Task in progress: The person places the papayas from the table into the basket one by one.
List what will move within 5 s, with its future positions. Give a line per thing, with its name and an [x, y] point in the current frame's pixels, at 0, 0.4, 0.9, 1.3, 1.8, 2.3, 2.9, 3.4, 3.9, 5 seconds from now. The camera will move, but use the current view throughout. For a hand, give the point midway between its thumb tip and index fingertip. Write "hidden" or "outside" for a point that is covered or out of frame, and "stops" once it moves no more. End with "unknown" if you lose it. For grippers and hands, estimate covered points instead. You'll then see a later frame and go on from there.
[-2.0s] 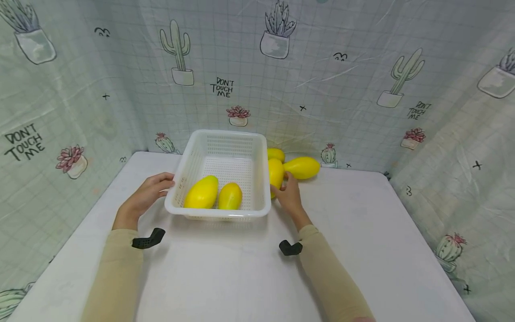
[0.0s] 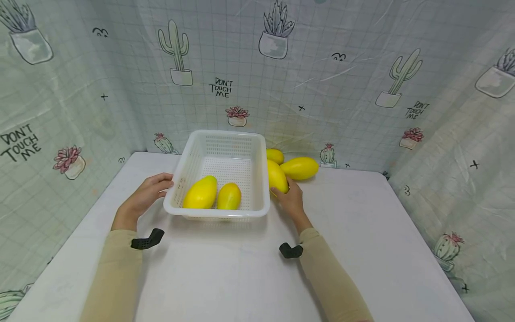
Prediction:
large yellow papaya: [277, 177] [278, 177] [279, 177] [280, 176] [282, 174] [282, 171] [283, 170] [281, 168] [282, 167] [271, 167]
right hand: [278, 182] [280, 182] [282, 183] [284, 182] [286, 181] [287, 179] [287, 177] [286, 175] [286, 173] [278, 170]

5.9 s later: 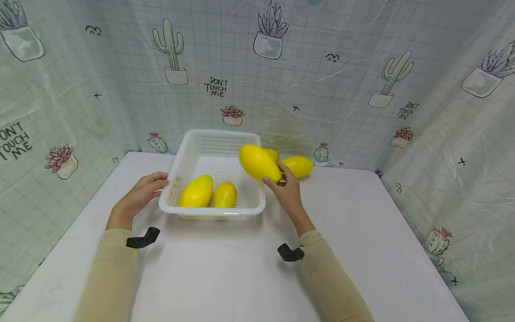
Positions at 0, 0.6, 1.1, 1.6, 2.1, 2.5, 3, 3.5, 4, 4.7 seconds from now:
large yellow papaya: [260, 164] [257, 167] [255, 167] [218, 156] stops
right hand: [268, 169] [267, 169] [266, 169] [268, 170] [269, 171] [273, 172] [278, 173] [281, 174] [285, 174] [294, 172]

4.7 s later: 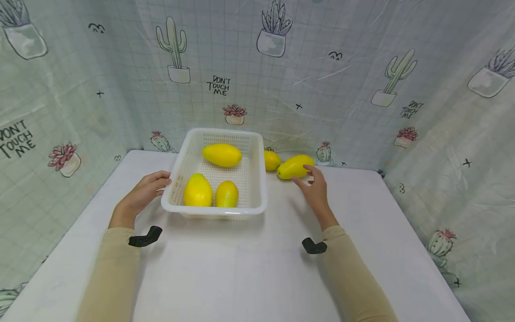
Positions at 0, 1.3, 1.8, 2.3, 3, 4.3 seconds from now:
right hand: [297, 171] [305, 166] [306, 165] [305, 162] [305, 161] [303, 168]

